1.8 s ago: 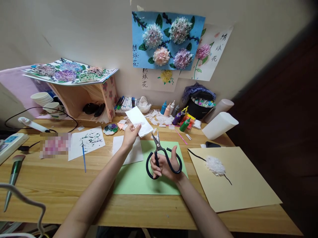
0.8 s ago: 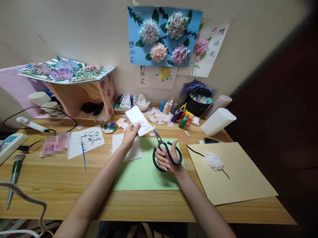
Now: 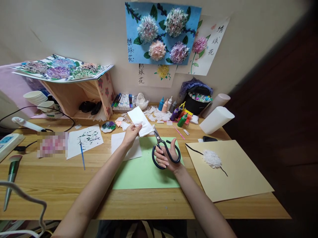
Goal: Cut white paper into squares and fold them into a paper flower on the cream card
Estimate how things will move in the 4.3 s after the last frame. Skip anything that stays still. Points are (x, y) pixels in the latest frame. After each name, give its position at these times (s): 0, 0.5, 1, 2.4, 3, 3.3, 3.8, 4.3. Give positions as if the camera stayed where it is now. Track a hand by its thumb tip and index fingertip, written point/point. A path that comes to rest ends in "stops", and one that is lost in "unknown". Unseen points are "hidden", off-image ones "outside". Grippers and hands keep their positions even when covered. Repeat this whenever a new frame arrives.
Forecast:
black-handled scissors: (162, 144) (163, 144) (162, 144) (163, 144) (165, 142) (167, 141) (175, 137) (176, 138)
folded white paper: (140, 121) (144, 124) (145, 124) (150, 133) (152, 135) (154, 137) (154, 134) (157, 128)
left hand: (142, 125)/(142, 125) (146, 128)/(145, 128) (147, 129)/(146, 129) (152, 138)/(152, 134) (154, 142)/(155, 138) (154, 144)/(156, 140) (156, 140)/(156, 137) (156, 128)/(155, 132)
right hand: (174, 138)/(163, 153) (174, 137)/(163, 152) (175, 137)/(161, 152) (174, 137)/(163, 150) (177, 135)/(165, 149) (178, 134)/(167, 147) (174, 133)/(166, 141) (165, 137)/(166, 140)

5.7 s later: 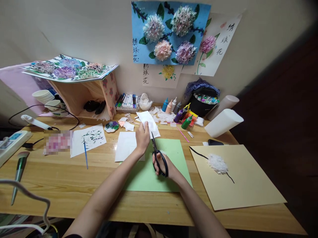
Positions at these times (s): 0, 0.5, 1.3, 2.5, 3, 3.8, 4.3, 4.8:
black-handled scissors: (157, 154) (158, 151) (156, 152) (160, 150) (163, 149) (160, 149) (161, 148) (164, 147)
folded white paper: (149, 124) (151, 126) (149, 128) (158, 133) (159, 133) (155, 137) (156, 139) (158, 140)
left hand: (147, 123)/(148, 129) (149, 125)/(150, 131) (147, 123)/(148, 128) (154, 127)/(154, 134) (157, 129)/(157, 136) (154, 127)/(153, 134) (156, 129)/(155, 135) (158, 130)/(158, 136)
right hand: (158, 152)/(153, 162) (156, 151)/(154, 160) (154, 152)/(153, 160) (159, 148)/(155, 158) (161, 147)/(158, 156) (157, 149)/(156, 157) (159, 147)/(157, 155) (162, 146)/(159, 155)

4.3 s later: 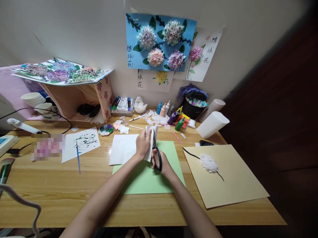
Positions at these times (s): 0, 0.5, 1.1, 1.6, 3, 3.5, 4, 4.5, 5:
black-handled scissors: (156, 149) (158, 149) (170, 142) (160, 147) (153, 153) (158, 147) (165, 144) (155, 152) (155, 151)
folded white paper: (151, 141) (153, 142) (149, 151) (149, 132) (144, 138) (146, 142) (144, 128) (149, 133) (148, 134)
white paper strip: hidden hidden (164, 139) (159, 143) stops
left hand: (150, 131)/(149, 137) (152, 132)/(152, 138) (160, 137)/(160, 144) (148, 135)/(143, 139) (147, 138)/(138, 141) (152, 143)/(143, 146) (142, 130)/(138, 134) (148, 134)/(144, 138) (147, 134)/(144, 137)
right hand: (153, 149)/(151, 157) (156, 148)/(153, 156) (163, 142)/(162, 149) (165, 146)/(154, 153) (152, 154)/(152, 162) (154, 147)/(151, 153) (168, 143)/(157, 149) (155, 152)/(152, 161) (152, 152)/(153, 160)

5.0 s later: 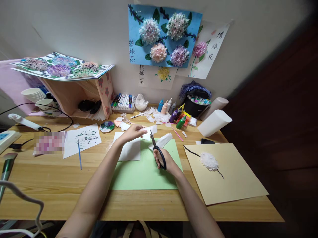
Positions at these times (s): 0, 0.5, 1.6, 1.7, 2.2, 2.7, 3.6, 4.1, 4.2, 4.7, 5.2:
black-handled scissors: (157, 149) (156, 149) (157, 147) (153, 150) (154, 150) (153, 150) (164, 144) (189, 137) (189, 136) (181, 138) (181, 138)
folded white paper: (149, 131) (148, 133) (145, 125) (144, 125) (147, 133) (147, 134) hidden hidden hidden hidden hidden
white paper strip: (163, 140) (163, 140) (163, 140) (163, 140) (163, 140) (163, 140) (163, 140) (175, 134) (179, 129) (172, 138) (173, 138)
left hand: (149, 131)/(145, 134) (150, 134)/(143, 137) (144, 127)/(140, 129) (144, 127)/(139, 128) (148, 133)/(143, 134) (148, 133)/(143, 136) (148, 129)/(146, 130) (162, 136)/(161, 137) (162, 133)/(161, 135) (164, 137)/(160, 141) (160, 138)/(158, 140)
right hand: (154, 149)/(154, 157) (155, 149)/(153, 157) (162, 143)/(149, 154) (159, 146)/(146, 158) (154, 148)/(149, 158) (155, 148)/(149, 158) (174, 138)/(159, 151) (196, 132)/(181, 141) (187, 132)/(178, 139) (170, 137)/(170, 139) (171, 139)/(172, 142)

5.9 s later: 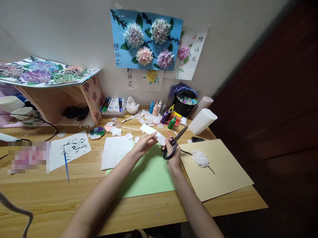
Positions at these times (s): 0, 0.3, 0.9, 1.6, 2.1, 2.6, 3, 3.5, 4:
black-handled scissors: (174, 142) (161, 144) (150, 153) (155, 153) (152, 152) (148, 155) (149, 152) (150, 151) (152, 150)
white paper strip: (153, 134) (138, 128) (125, 127) (133, 130) (128, 127) (125, 127) (130, 130) (136, 132) (133, 127)
left hand: (156, 131)/(158, 133) (148, 126)/(147, 127) (139, 122)/(139, 126) (141, 124)/(142, 128) (138, 121)/(137, 126) (138, 122)/(137, 128) (138, 123)/(139, 128) (137, 124)/(140, 129) (136, 123)/(139, 126)
right hand: (166, 139)/(165, 141) (162, 141)/(152, 148) (161, 145)/(144, 166) (165, 143)/(156, 164) (159, 144)/(152, 163) (158, 146)/(145, 165) (161, 145)/(150, 162) (161, 145)/(153, 161) (163, 143)/(152, 159)

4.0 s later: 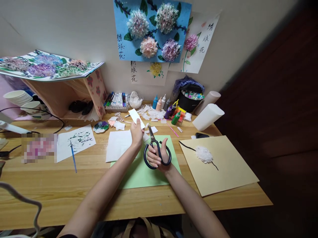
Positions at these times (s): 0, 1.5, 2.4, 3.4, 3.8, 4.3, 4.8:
black-handled scissors: (155, 144) (155, 143) (158, 143) (168, 136) (154, 150) (160, 144) (162, 143)
white paper strip: (137, 118) (143, 119) (147, 122) (146, 131) (137, 133) (138, 129) (143, 126)
left hand: (139, 117)/(142, 120) (146, 120)/(149, 119) (147, 122)/(151, 120) (150, 124)/(146, 131) (142, 131)/(138, 136) (142, 126)/(139, 132) (147, 123)/(145, 131)
right hand: (166, 138)/(155, 153) (168, 137)/(155, 153) (170, 136)/(154, 152) (167, 134)/(156, 139) (159, 149)/(151, 161) (167, 144)/(152, 156) (173, 141)/(152, 155)

